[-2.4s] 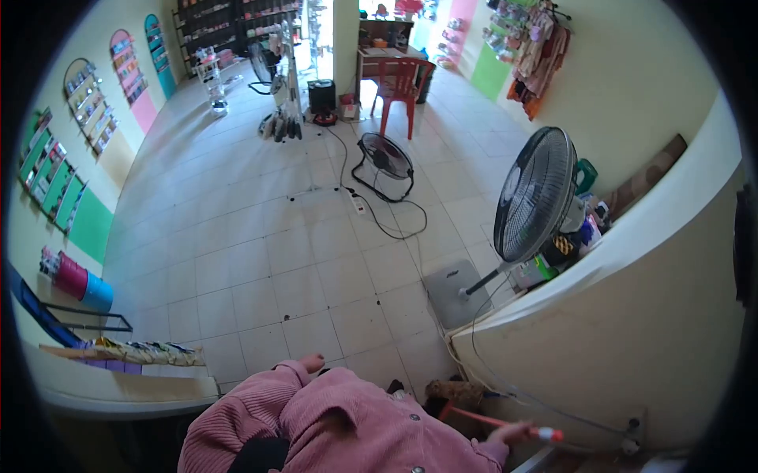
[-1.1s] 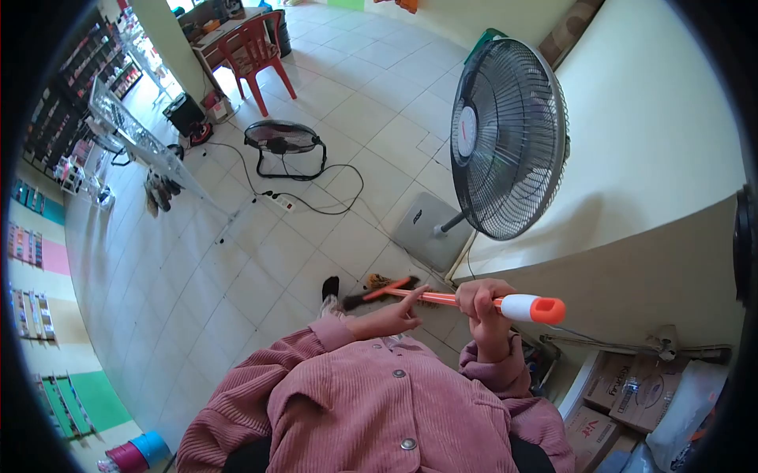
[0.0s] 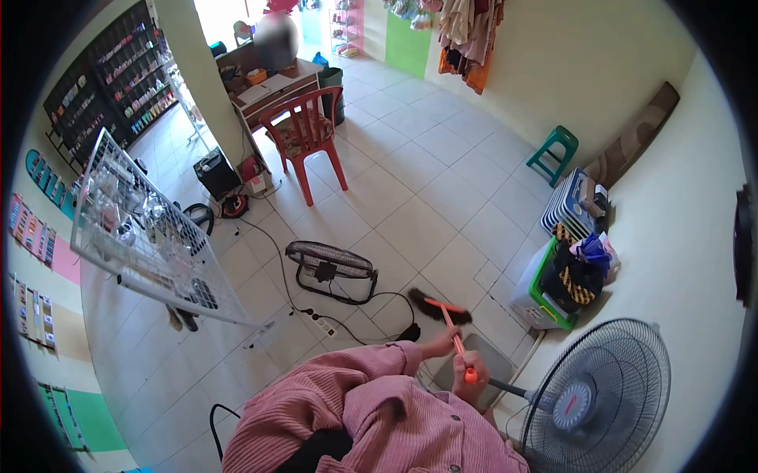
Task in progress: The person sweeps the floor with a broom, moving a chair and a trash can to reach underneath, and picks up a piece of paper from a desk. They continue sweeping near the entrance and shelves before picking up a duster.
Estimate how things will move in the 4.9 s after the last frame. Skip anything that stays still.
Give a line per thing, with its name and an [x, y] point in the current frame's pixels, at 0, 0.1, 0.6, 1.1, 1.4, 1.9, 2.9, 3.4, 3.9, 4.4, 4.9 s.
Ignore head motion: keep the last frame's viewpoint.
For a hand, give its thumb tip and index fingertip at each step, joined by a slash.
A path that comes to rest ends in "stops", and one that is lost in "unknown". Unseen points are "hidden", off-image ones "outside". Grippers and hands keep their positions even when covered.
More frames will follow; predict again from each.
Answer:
orange broom with black bristles: [455, 335] [448, 300] [441, 169] [405, 158] [406, 122] [402, 117] [413, 83] [384, 73] [374, 67] [361, 54] [368, 50]
left hand: [458, 344]/[460, 336] [451, 320]/[455, 313] [441, 216]/[436, 197] [420, 179]/[418, 180] [421, 146]/[420, 147] [411, 140]/[408, 144] [426, 102]/[422, 106] [391, 91]/[390, 93] [385, 84]/[384, 85] [367, 70]/[366, 71] [378, 66]/[377, 68]
right hand: [457, 357]/[461, 367] [460, 334]/[463, 343] [454, 197]/[456, 199] [447, 120]/[452, 131] [424, 96]/[432, 102] [404, 96]/[411, 97] [426, 58]/[431, 62] [414, 46]/[418, 51] [378, 43]/[383, 46] [375, 32]/[377, 34] [366, 34]/[370, 35]

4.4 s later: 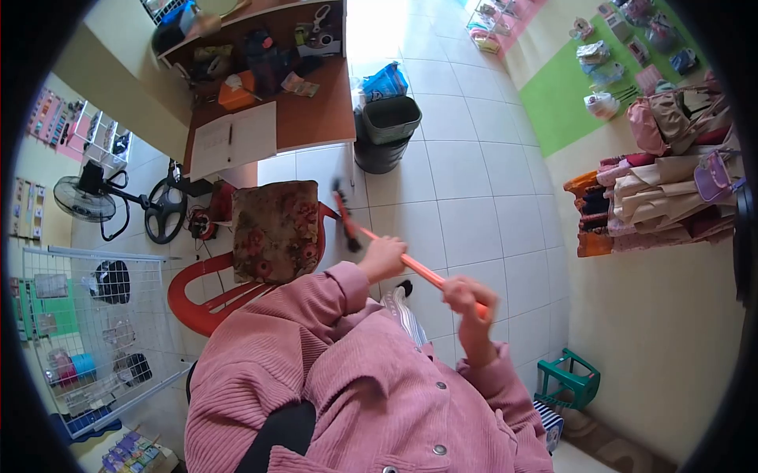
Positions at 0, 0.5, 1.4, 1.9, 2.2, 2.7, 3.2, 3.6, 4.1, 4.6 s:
orange broom with black bristles: [397, 254] [450, 198] [393, 104] [382, 104] [376, 103] [378, 100] [379, 99] [381, 98] [379, 98] [379, 81]
notebook with brown cover: [233, 140] [233, 140] [233, 140] [233, 144] [230, 142] [233, 134] [253, 125] [255, 124] [214, 146] [202, 141]
left hand: [403, 260]/[400, 257] [452, 226]/[449, 223] [215, 169]/[219, 170] [213, 179]/[202, 182] [215, 178]/[200, 177] [221, 169]/[208, 164] [240, 162]/[241, 152] [254, 160]/[255, 144] [214, 178]/[212, 164] [196, 170]/[198, 162]
right hand: [451, 290]/[449, 305] [456, 205]/[462, 218] [436, 63]/[440, 76] [436, 50]/[439, 64] [426, 48]/[427, 60] [427, 46]/[429, 58] unknown

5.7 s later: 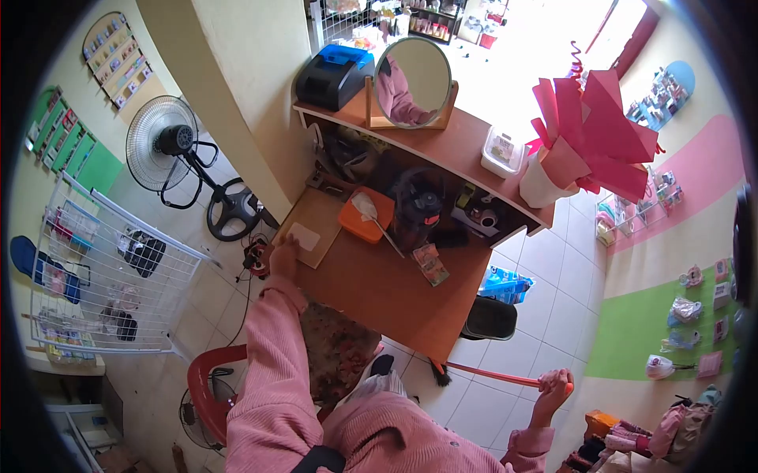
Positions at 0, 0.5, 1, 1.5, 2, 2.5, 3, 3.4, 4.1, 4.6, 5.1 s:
orange broom with black bristles: [495, 375] [485, 383] [476, 428] outside outside [160, 401] [208, 385] [270, 428] outside [366, 390] [405, 461]
red plastic chair with floral cushion: [310, 361] [310, 361] [290, 384] [274, 401] [250, 429] [252, 436] [258, 433] [249, 427] [259, 428] [266, 427] [274, 409]
left hand: [291, 250]/[295, 243] [268, 306]/[263, 285] [226, 423]/[195, 416] [221, 456]/[211, 456] outside outside outside outside [202, 470]/[205, 463] [207, 470]/[214, 466] [211, 444]/[212, 437]
right hand: [565, 370]/[556, 384] [556, 370]/[548, 384] [537, 405]/[531, 416] outside outside [151, 379]/[168, 386] [230, 374]/[236, 386] [309, 425]/[314, 435] outside [391, 411]/[382, 414] outside

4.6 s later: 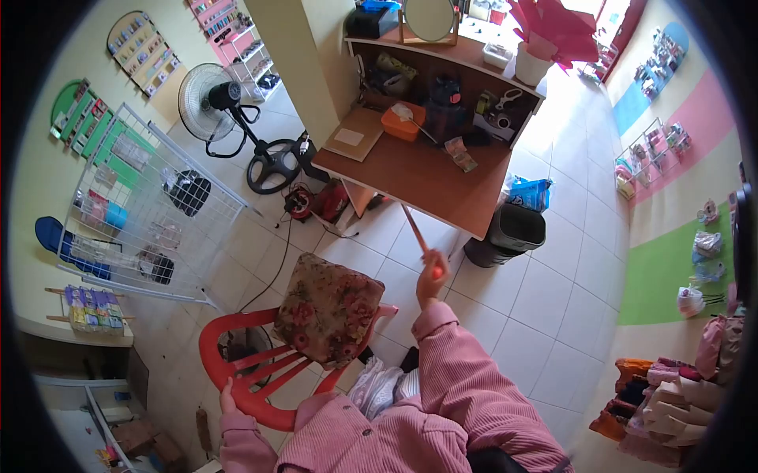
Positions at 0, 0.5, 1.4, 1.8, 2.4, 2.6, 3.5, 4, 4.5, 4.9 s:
orange broom with black bristles: [415, 229] [459, 306] [504, 384] [515, 337] [578, 339] [625, 347] [577, 335] [565, 331] [581, 339] [576, 325]
red plastic chair with floral cushion: [303, 331] [314, 313] [360, 266] [390, 239] [414, 238] [558, 186] stops
left hand: [228, 376]/[237, 374] [239, 345]/[242, 341] [299, 264]/[304, 263] [337, 216]/[340, 218] [379, 231]/[386, 231] [495, 327]/[500, 306] [520, 288]/[520, 284] [512, 240]/[516, 242] [498, 244]/[501, 245] [523, 280]/[526, 281]
right hand: [440, 252]/[430, 262] [522, 317]/[508, 333] [562, 395]/[541, 406] [560, 353]/[546, 373] [537, 344]/[546, 351] [613, 367]/[613, 373] [607, 404]/[600, 407] [560, 388]/[555, 386] [570, 412]/[577, 403] [571, 404]/[577, 385]

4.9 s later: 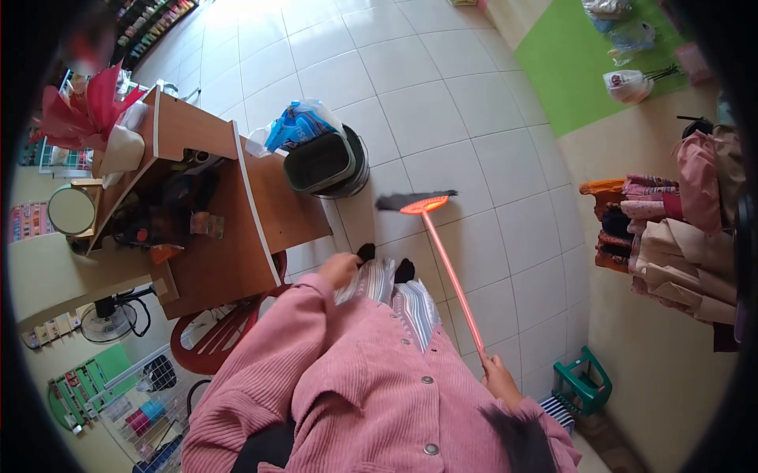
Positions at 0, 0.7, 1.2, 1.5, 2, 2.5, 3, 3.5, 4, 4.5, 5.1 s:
orange broom with black bristles: [450, 272] [382, 286] [387, 246] [393, 242] [349, 228] [395, 226] [417, 233] [427, 186] [498, 95] [463, 67] [487, 43]
left hand: [353, 270]/[360, 264] [394, 277]/[387, 276] [400, 235]/[395, 238] [406, 237]/[400, 240] [358, 225]/[359, 228] [425, 212]/[420, 217] [434, 230]/[426, 231] [434, 191]/[428, 191] [514, 139]/[498, 139] [469, 99]/[467, 99] [501, 74]/[491, 81]
right hand: [484, 375]/[483, 350] [515, 355]/[480, 334] [420, 256]/[421, 282] [453, 248]/[450, 279] [375, 225]/[382, 256] [377, 305]/[396, 311] [422, 313]/[438, 309] [425, 264]/[437, 258] [537, 64]/[538, 80] [532, 83]/[533, 94] [561, 29]/[561, 47]

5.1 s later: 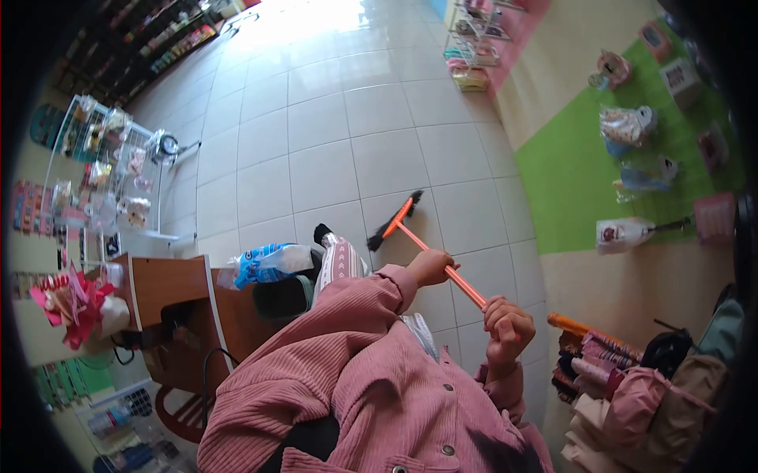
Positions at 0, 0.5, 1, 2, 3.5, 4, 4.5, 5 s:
orange broom with black bristles: [438, 260] [386, 243] [394, 244] [490, 261] [569, 200] [476, 100] [500, 31] [400, 14]
left hand: [458, 268]/[446, 271] [420, 250]/[412, 256] [427, 248]/[420, 253] [486, 296]/[485, 293] [561, 234]/[554, 231] [479, 132]/[476, 124] [517, 54]/[510, 61] [416, 33]/[411, 34]
right hand: [504, 320]/[497, 332] [459, 293]/[461, 307] [477, 281]/[478, 298] [596, 351]/[576, 360] [609, 212]/[600, 228] [525, 125]/[521, 134] [508, 3]/[514, 17] [441, 2]/[444, 10]

